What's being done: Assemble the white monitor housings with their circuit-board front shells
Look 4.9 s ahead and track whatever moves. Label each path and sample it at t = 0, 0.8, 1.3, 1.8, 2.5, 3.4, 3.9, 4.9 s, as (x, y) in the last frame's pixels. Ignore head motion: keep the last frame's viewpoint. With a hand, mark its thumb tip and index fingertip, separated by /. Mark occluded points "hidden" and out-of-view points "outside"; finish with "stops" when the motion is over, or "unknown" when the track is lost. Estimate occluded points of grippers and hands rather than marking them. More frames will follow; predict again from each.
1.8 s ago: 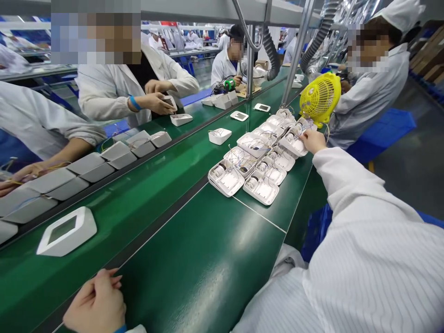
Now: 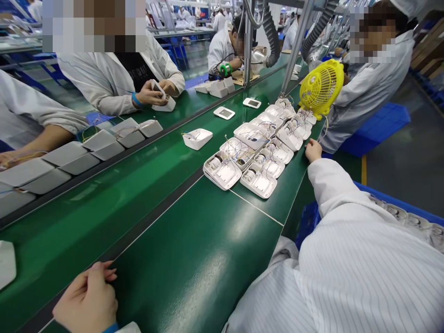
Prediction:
white monitor housing with wires: (198, 139) (198, 139) (198, 139) (198, 139) (198, 139) (198, 139) (103, 196) (44, 296)

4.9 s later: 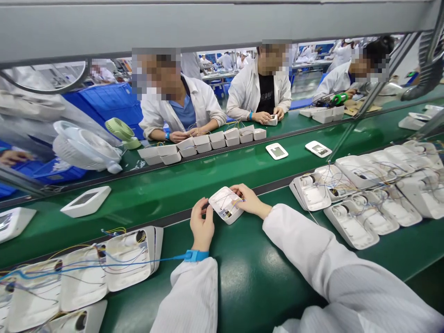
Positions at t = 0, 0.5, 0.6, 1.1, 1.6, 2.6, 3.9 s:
white monitor housing with wires: (226, 204) (242, 228) (243, 229) (245, 231) (245, 228) (246, 218) (246, 218)
white front shell with screen and circuit board: (277, 151) (277, 151) (277, 151) (262, 155) (253, 167) (218, 200) (224, 199)
left hand: (209, 205)/(209, 200) (233, 216)/(235, 213) (234, 216)/(237, 216) (236, 217)/(239, 215) (235, 216)/(237, 215) (199, 208)/(220, 197) (215, 216)/(227, 204)
right hand: (235, 202)/(231, 192) (240, 202)/(231, 199) (240, 195)/(234, 193) (253, 167)/(257, 162) (261, 173)/(261, 169) (228, 211)/(238, 220) (239, 198)/(240, 199)

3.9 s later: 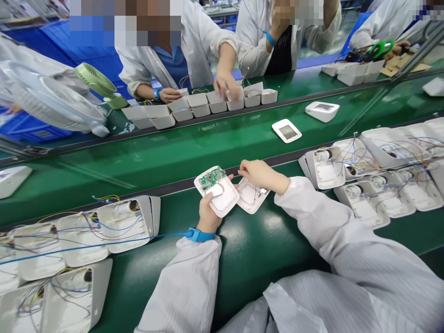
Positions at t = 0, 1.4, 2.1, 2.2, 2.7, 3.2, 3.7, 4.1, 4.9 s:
white front shell with screen and circuit board: (216, 191) (221, 188) (229, 187) (230, 187) (226, 189) stops
left hand: (213, 190)/(228, 178) (222, 195)/(224, 176) (221, 193)/(225, 178) (222, 193)/(225, 178) (227, 195)/(224, 182) (226, 194)/(223, 182) stops
right hand: (241, 170)/(242, 172) (238, 176)/(237, 176) (237, 178)/(239, 178) (237, 177)/(239, 177) (229, 184)/(231, 185) (230, 182)/(233, 185) (228, 182)/(228, 183) stops

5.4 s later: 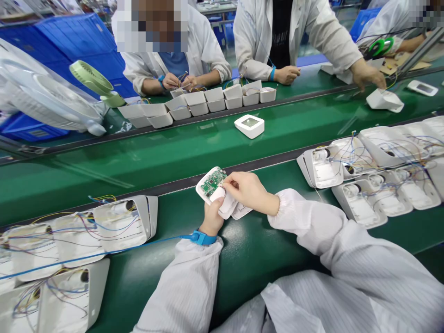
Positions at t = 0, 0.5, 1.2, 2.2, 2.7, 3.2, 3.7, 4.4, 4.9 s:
white front shell with screen and circuit board: (216, 191) (217, 191) (216, 190) (216, 191) (216, 192) (216, 187) (226, 181) (214, 183) (211, 184)
left hand: (222, 196)/(222, 185) (221, 197)/(220, 184) (219, 197)/(219, 183) (214, 193)/(219, 184) (214, 192)/(217, 181) (190, 190)/(213, 182) (236, 198)/(223, 171) (223, 200)/(217, 174) (223, 201)/(214, 175)
right hand: (226, 183)/(226, 187) (225, 183)/(226, 185) (224, 185)/(226, 186) (228, 184)/(226, 185) (228, 184)/(226, 185) (223, 186)/(225, 178) (226, 194)/(228, 195) (232, 191)/(232, 190) (225, 186)/(227, 185)

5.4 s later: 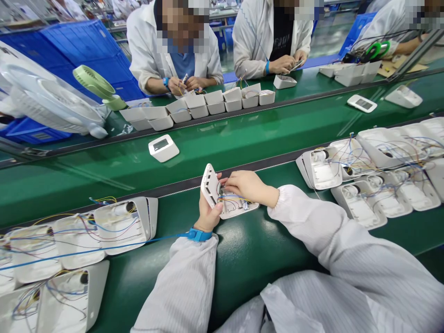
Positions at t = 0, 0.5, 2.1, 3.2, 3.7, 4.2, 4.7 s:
white front shell with screen and circuit board: (210, 186) (211, 184) (219, 185) (217, 184) (216, 184) (224, 186) (236, 194)
left hand: (222, 203)/(215, 177) (221, 202)/(218, 178) (225, 203)/(225, 181) (224, 200)/(223, 178) (224, 200)/(221, 176) (232, 204)/(221, 174) (238, 213)/(237, 182)
right hand: (225, 189)/(225, 187) (225, 188)/(223, 186) (225, 189)/(225, 189) (235, 207)/(234, 208) (234, 204)/(232, 206) (233, 192)/(232, 191) (238, 190)/(240, 192)

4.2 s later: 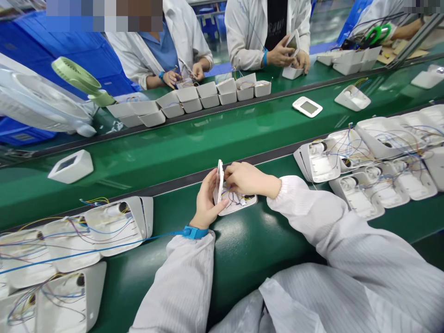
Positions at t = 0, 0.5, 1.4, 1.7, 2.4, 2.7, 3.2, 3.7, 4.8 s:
white monitor housing with wires: (237, 200) (237, 200) (240, 197) (229, 188) (217, 186) stops
white front shell with screen and circuit board: (219, 182) (232, 190) (239, 192) (231, 184) (225, 188) (226, 188) stops
left hand: (229, 200)/(217, 170) (236, 209)/(233, 177) (246, 214)/(237, 176) (236, 196)/(223, 171) (213, 182)/(215, 178) (214, 182)/(216, 178) (219, 188)/(218, 179) (226, 190)/(222, 179) (221, 189)/(220, 178)
right hand: (230, 189)/(229, 187) (235, 186)/(237, 188) (227, 169)/(226, 171) (223, 168)/(226, 159) (227, 170)/(222, 165) (223, 172)/(222, 166) (226, 171)/(224, 168) (226, 171)/(228, 171) (228, 168)/(225, 166)

